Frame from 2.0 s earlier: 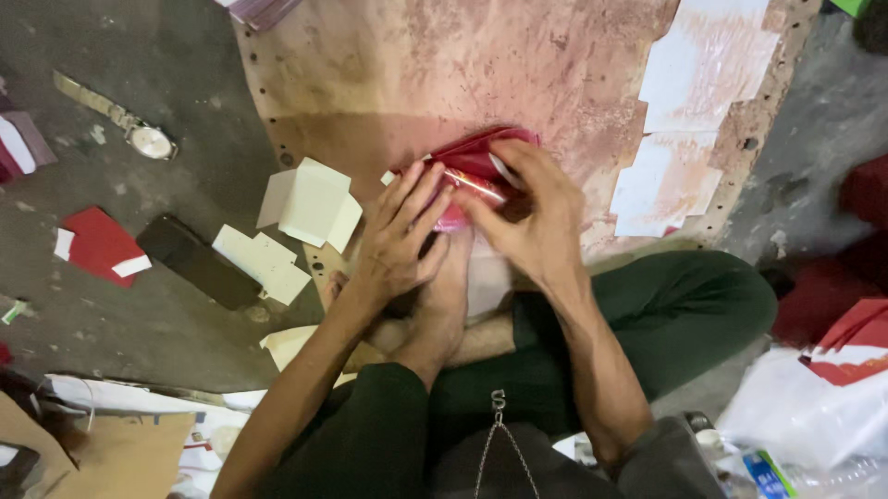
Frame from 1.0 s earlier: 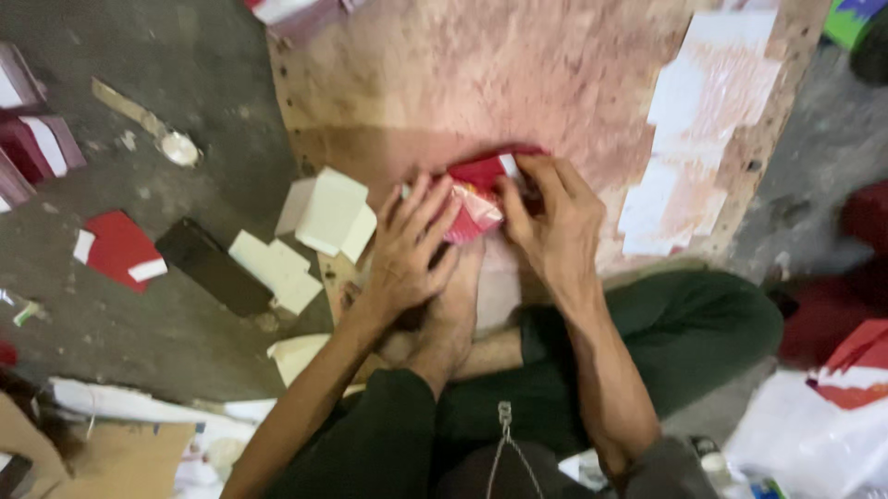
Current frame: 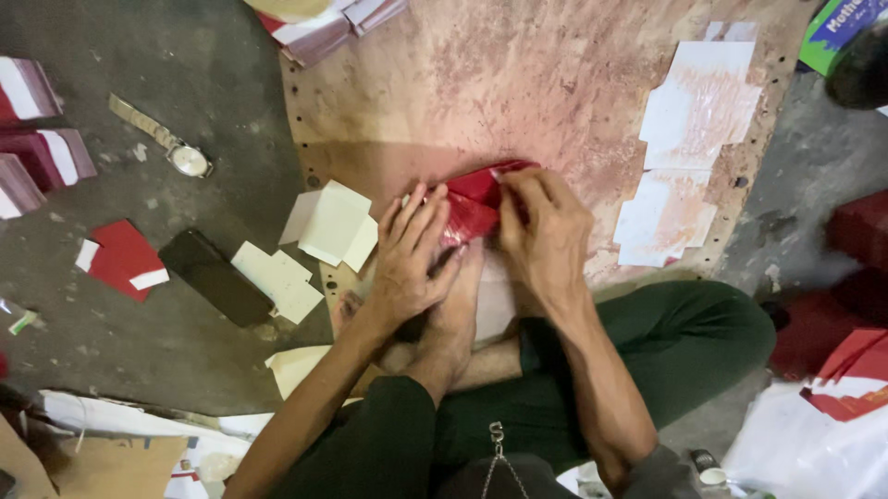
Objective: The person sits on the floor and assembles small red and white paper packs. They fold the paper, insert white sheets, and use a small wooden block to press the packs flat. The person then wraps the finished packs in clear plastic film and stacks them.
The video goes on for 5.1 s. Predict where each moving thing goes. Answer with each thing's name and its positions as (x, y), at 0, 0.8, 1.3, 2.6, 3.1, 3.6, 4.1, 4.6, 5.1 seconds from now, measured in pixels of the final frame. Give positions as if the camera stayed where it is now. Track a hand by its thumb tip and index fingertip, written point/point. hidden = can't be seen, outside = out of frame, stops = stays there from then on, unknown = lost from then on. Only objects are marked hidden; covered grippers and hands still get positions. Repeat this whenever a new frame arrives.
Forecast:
stack of red paper packs: (475, 200) (460, 203) (464, 201) (466, 190) (475, 185) (469, 183) (470, 181) (466, 194) (482, 176)
left hand: (457, 247)/(445, 195) (453, 251)/(442, 201) (455, 248)/(442, 198) (456, 247)/(438, 196) (454, 247)/(436, 199) (452, 250)/(431, 197) (453, 250)/(429, 198) (458, 253)/(432, 201) (445, 215)/(440, 172)
right hand: (486, 189)/(500, 167) (479, 194)/(495, 168) (477, 185)/(490, 167) (471, 191)/(484, 166) (467, 190)/(481, 163) (463, 195)/(473, 168) (457, 196)/(470, 169) (460, 201)/(469, 178) (460, 218)/(465, 183)

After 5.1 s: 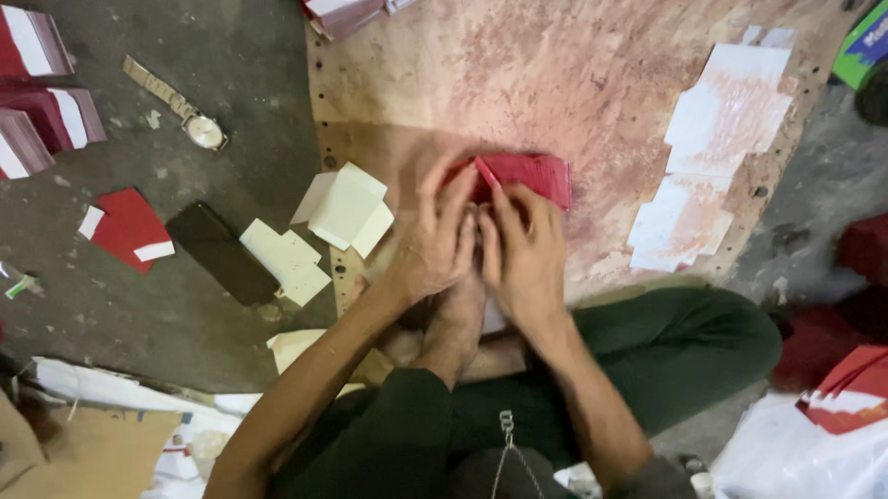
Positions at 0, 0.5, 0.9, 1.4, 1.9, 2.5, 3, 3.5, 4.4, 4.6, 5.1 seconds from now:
stack of red paper packs: (513, 177) (524, 184) (525, 184) (523, 214) (522, 243) (519, 201) (503, 197) (511, 212) (518, 222) (516, 224) (497, 201)
left hand: (469, 213)/(470, 169) (504, 272)/(512, 196) (516, 195)/(533, 133) (507, 206)/(516, 191) (521, 251)/(538, 206) (526, 244)/(507, 154) (489, 173)/(498, 157) (500, 186)/(504, 167) (504, 239)/(510, 201) (500, 221)/(509, 187) (504, 224)/(514, 210)
right hand: (487, 217)/(497, 182) (552, 202)/(585, 183) (537, 195)/(569, 157) (545, 188)/(556, 154) (592, 211)/(624, 171) (579, 210)/(567, 131) (508, 250)/(581, 145) (515, 228)/(551, 168) (548, 222)/(558, 183) (537, 220)/(579, 170) (568, 200)/(625, 157)

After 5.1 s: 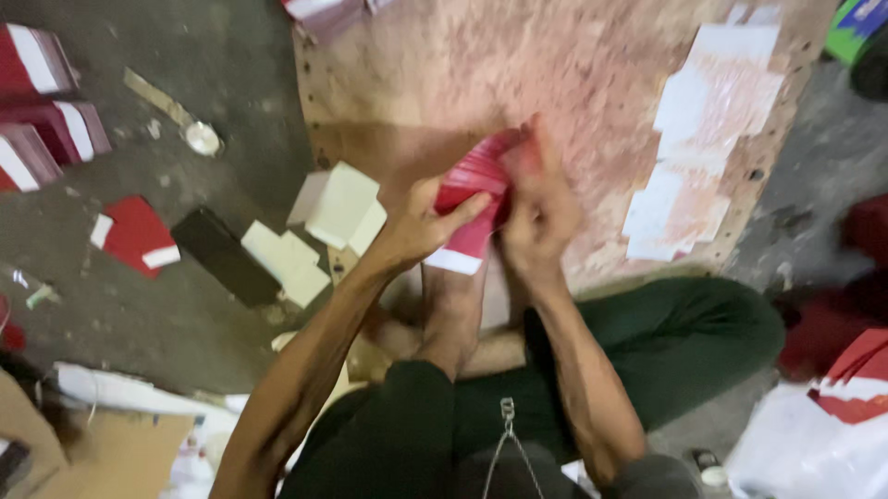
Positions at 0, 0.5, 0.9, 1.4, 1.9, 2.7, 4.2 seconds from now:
stack of red paper packs: (475, 194) (496, 158) (496, 201) (497, 195) (489, 189) (501, 210) (514, 156)
left hand: (484, 216)/(494, 202) (480, 209)/(497, 136) (512, 228)/(475, 142) (478, 198)/(476, 173) (487, 210)/(474, 171) (482, 228)/(486, 191) (514, 160)/(524, 149)
right hand: (542, 186)/(592, 140) (459, 252)/(495, 169) (542, 229)/(552, 140) (498, 225)/(577, 167) (501, 233)/(554, 168) (525, 228)/(540, 186) (551, 135)/(585, 81)

